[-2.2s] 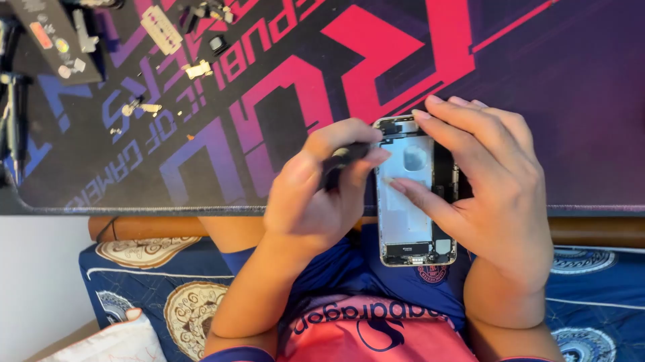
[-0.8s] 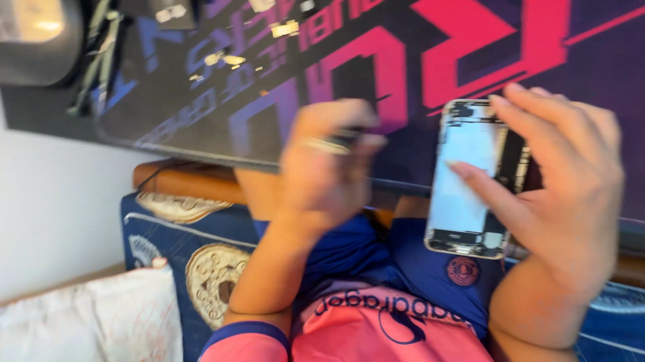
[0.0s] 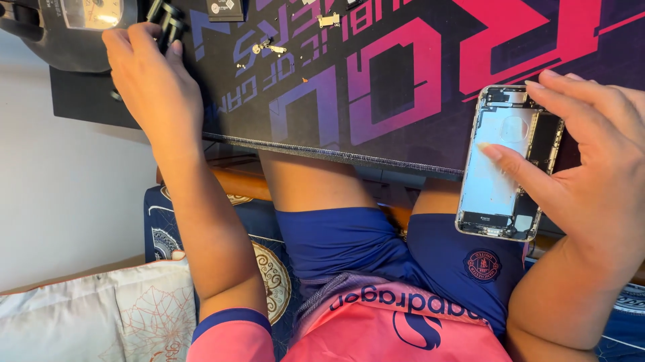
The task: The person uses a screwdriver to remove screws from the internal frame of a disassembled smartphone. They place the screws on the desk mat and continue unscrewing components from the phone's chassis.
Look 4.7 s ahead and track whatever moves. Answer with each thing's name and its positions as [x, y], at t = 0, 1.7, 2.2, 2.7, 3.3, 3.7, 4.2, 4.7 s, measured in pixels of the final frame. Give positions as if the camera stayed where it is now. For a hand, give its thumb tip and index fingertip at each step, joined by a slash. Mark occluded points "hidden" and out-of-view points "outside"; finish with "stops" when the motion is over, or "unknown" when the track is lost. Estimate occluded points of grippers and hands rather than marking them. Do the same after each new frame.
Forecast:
dark precision screwdriver: [169, 35] [193, 50] [185, 63] stops
dark precision screwdriver with cross-marked cap: hidden hidden hidden hidden [190, 96] [464, 110] [442, 125] [446, 127]
left hand: [172, 49]/[154, 34] [181, 56]/[175, 48] unknown
right hand: [488, 144]/[534, 89] [491, 143]/[539, 89] [492, 144]/[537, 91] [490, 140]/[539, 84] [491, 141]/[539, 85] [485, 155]/[532, 94] [481, 158]/[525, 105] [482, 157]/[526, 104]

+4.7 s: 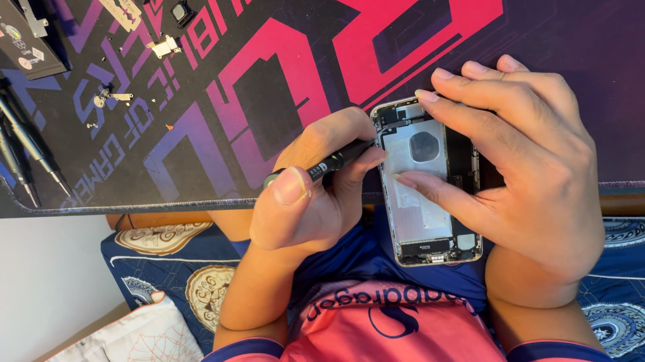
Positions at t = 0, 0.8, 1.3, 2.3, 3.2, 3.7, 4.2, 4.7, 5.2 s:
opened smartphone chassis: [427, 182] [427, 181] [431, 189] [429, 186] [359, 176] [358, 183] [360, 187] [366, 186] [367, 186]
dark precision screwdriver with cross-marked cap: [328, 165] [330, 160] [406, 151] [350, 149] [221, 134] [246, 131] [226, 174] [296, 149] [292, 146]
left hand: [322, 155]/[370, 137] [342, 148]/[373, 135] [378, 130]/[454, 156] [373, 147]/[341, 128] [223, 89]/[223, 79] [244, 80]/[224, 80] [277, 161]/[184, 126] [321, 134]/[242, 162] [316, 139]/[261, 164]
right hand: [395, 171]/[427, 100] [395, 171]/[425, 100] [427, 151]/[425, 106] [399, 177]/[427, 102] [347, 168]/[356, 101] [338, 168]/[343, 97] [332, 176]/[337, 101] [339, 172]/[341, 99] [340, 174]/[343, 99]

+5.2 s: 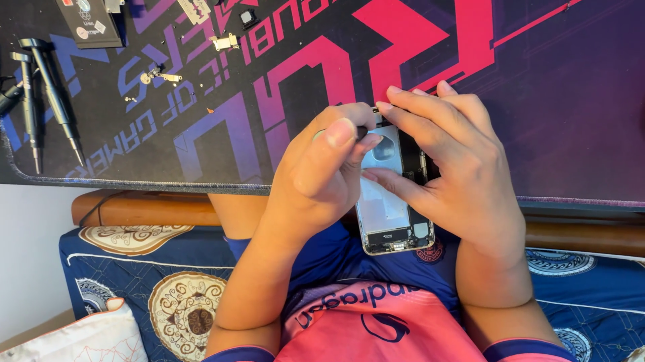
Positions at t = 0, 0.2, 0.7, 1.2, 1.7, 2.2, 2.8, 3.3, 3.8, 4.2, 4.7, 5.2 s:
dark precision screwdriver with cross-marked cap: [355, 132] [361, 134] [378, 126] [376, 132] [363, 126] [266, 117] [292, 120] [313, 189] [373, 171] [297, 109] [295, 137] [287, 148]
left hand: [361, 135]/[351, 132] [381, 137]/[396, 124] [376, 134]/[407, 125] [387, 123]/[408, 122] [368, 134]/[358, 100] [294, 81]/[294, 77] [315, 97]/[298, 94] [310, 144]/[321, 133] [361, 118]/[361, 126] [303, 54]/[301, 58] [304, 94]/[294, 54] [311, 117]/[293, 73]
right hand: [370, 170]/[383, 107] [367, 164]/[381, 114] [369, 166]/[384, 118] [370, 164]/[379, 108] [367, 171]/[385, 108] [365, 168]/[385, 106] [365, 166]/[385, 106] [365, 168]/[386, 106] [383, 159]/[389, 108] [368, 166]/[390, 106] stops

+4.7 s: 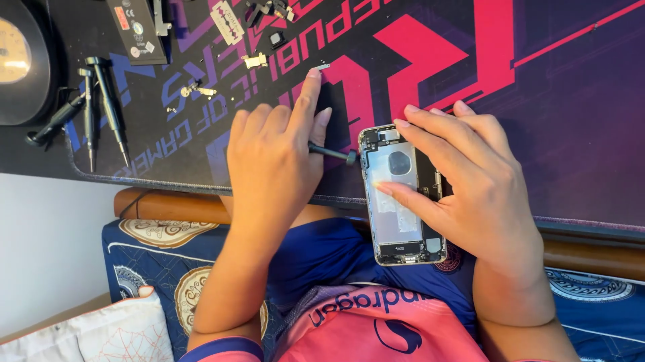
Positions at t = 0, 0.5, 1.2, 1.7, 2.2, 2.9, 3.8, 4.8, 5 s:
dark precision screwdriver with cross-marked cap: [310, 148] [303, 158] [335, 170] [358, 163] [364, 154] [291, 138] [267, 98] [354, 147] [356, 147]
left hand: [321, 108]/[313, 72] [327, 130]/[311, 89] [368, 166]/[375, 150] [372, 172]/[389, 142] [384, 161]/[383, 146] [329, 124]/[254, 100] [301, 86]/[295, 71] [371, 151]/[343, 138] [371, 151]/[348, 137]
right hand: [378, 181]/[401, 126] [379, 181]/[402, 126] [385, 178]/[414, 131] [384, 181]/[414, 129] [388, 177]/[412, 132] [383, 185]/[413, 135] stops

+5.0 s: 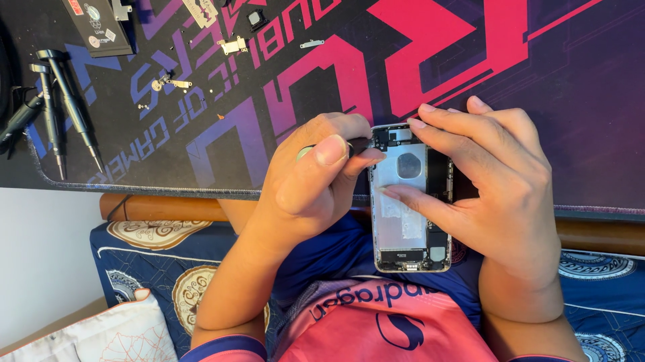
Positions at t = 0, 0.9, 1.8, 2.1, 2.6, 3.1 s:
dark precision screwdriver with cross-marked cap: [350, 148] [369, 143] [306, 154] [304, 169] [332, 187] [332, 189]
left hand: [366, 149]/[340, 142] [387, 143]/[406, 133] [342, 146]/[229, 115] [360, 157]/[355, 132] [370, 176]/[368, 160] [366, 176]/[367, 160]

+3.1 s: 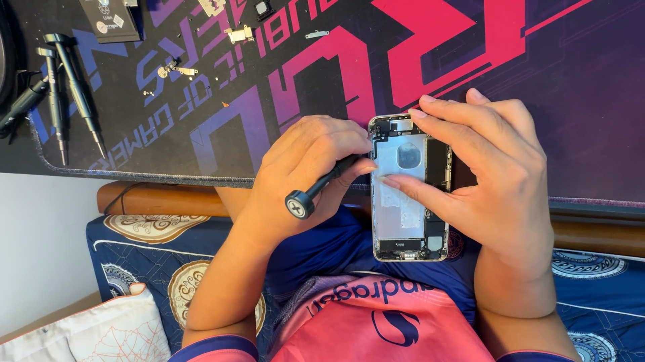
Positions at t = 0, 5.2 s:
opened smartphone chassis: [410, 187] [446, 129]

